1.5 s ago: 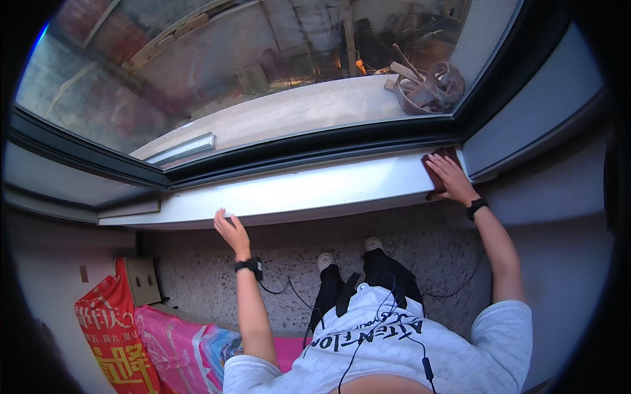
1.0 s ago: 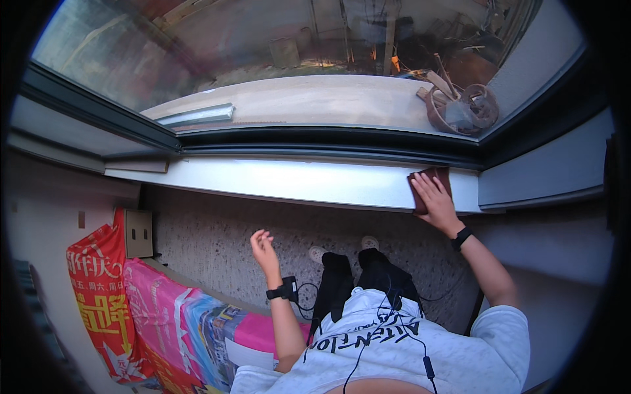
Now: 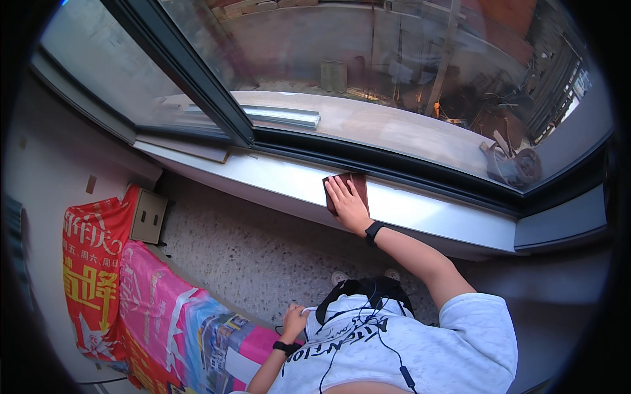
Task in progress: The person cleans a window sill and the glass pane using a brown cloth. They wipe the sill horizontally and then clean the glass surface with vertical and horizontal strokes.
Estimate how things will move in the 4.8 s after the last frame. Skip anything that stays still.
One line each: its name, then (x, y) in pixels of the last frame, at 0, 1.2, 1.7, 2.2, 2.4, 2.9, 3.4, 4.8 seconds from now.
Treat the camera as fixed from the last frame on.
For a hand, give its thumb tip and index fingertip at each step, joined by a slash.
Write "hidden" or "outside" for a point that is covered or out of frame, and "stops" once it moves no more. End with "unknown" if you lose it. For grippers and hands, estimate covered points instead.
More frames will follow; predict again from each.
brown cloth: (346, 194) (341, 190) (276, 179) (250, 177) (251, 178) (292, 187) (294, 187) (403, 212)
left hand: (311, 311)/(306, 311) (322, 289)/(322, 293) (292, 266)/(291, 262) (271, 270)/(273, 263) (254, 272)/(261, 266) (234, 264)/(244, 258) (240, 270)/(245, 265) (284, 218)/(281, 182)
right hand: (336, 212)/(328, 183) (328, 210)/(322, 178) (269, 194)/(258, 169) (243, 185)/(235, 168) (249, 188)/(238, 171) (291, 202)/(276, 178) (291, 204)/(279, 176) (386, 229)/(392, 192)

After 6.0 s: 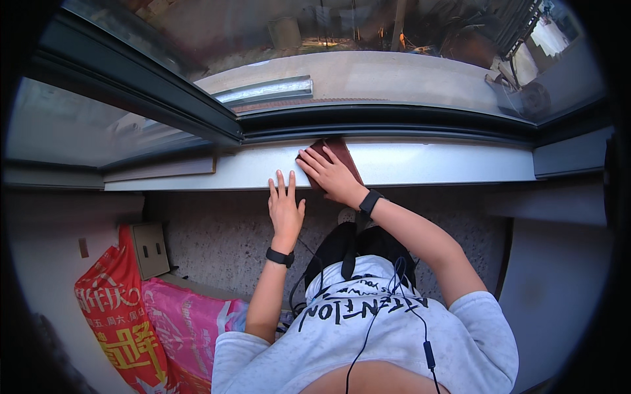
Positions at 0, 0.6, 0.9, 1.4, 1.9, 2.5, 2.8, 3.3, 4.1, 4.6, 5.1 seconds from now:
brown cloth: (329, 163) (436, 162) (506, 165) (509, 167) (419, 164) (501, 166) (512, 167) (513, 170) (481, 162) (513, 169) (396, 164)
left hand: (301, 202)/(292, 172) (318, 186)/(306, 171) (364, 158)/(350, 146) (364, 157)/(348, 146) (374, 158)/(357, 145) (371, 159)/(354, 145) (372, 158)/(354, 146) (375, 159)/(357, 146) (368, 159)/(352, 147) (373, 159)/(356, 146) (358, 163)/(351, 147)
right hand: (326, 194)/(300, 160) (425, 185)/(423, 153) (496, 182)/(503, 152) (495, 184)/(507, 153) (395, 197)/(400, 154) (490, 164)/(499, 147) (506, 162)/(512, 148) (507, 168)/(512, 154) (470, 179)/(471, 160) (505, 171)/(508, 156) (381, 185)/(379, 161)

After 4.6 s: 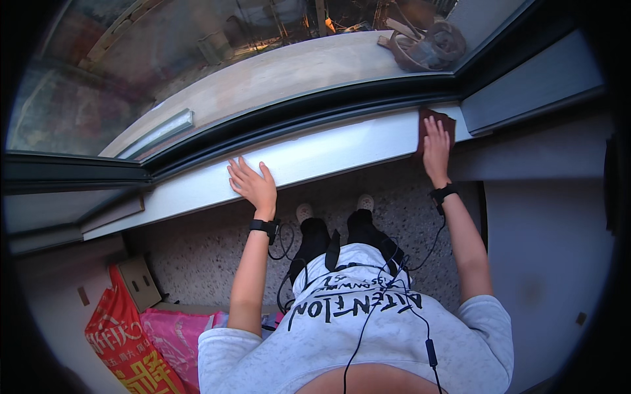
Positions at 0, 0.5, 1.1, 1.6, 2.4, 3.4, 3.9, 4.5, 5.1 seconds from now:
brown cloth: (436, 133) (276, 166) (421, 133) (419, 134) (329, 153) (278, 165) (402, 139) (436, 128) (392, 139)
left hand: (261, 165)/(240, 158) (245, 174)/(236, 160) (233, 163)/(234, 162) (233, 164)/(233, 162) (342, 174)/(350, 142) (284, 186)/(294, 158) (403, 172)/(418, 139) (436, 153)/(450, 124) (384, 157)/(409, 135)
right hand: (426, 137)/(427, 119) (268, 190)/(257, 169) (427, 122)/(439, 114) (405, 114)/(433, 118) (388, 166)/(396, 153) (393, 185)/(403, 171) (430, 186)/(437, 175) (450, 191)/(456, 183) (413, 235)/(421, 227)

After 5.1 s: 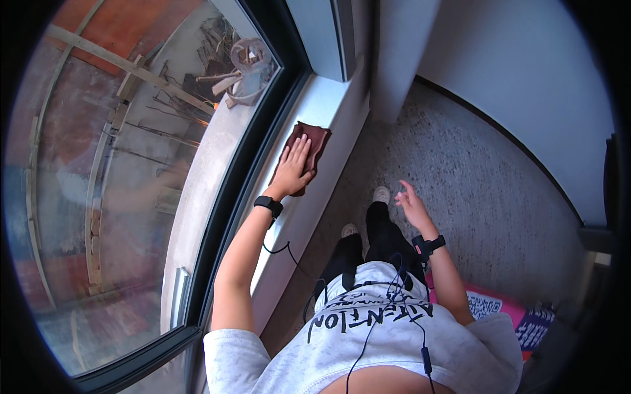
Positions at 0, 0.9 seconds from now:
brown cloth: (302, 156) (529, 212)
left hand: (312, 173)/(309, 140) (526, 191)/(534, 196)
right hand: (398, 194)/(399, 180) (534, 229)/(527, 217)

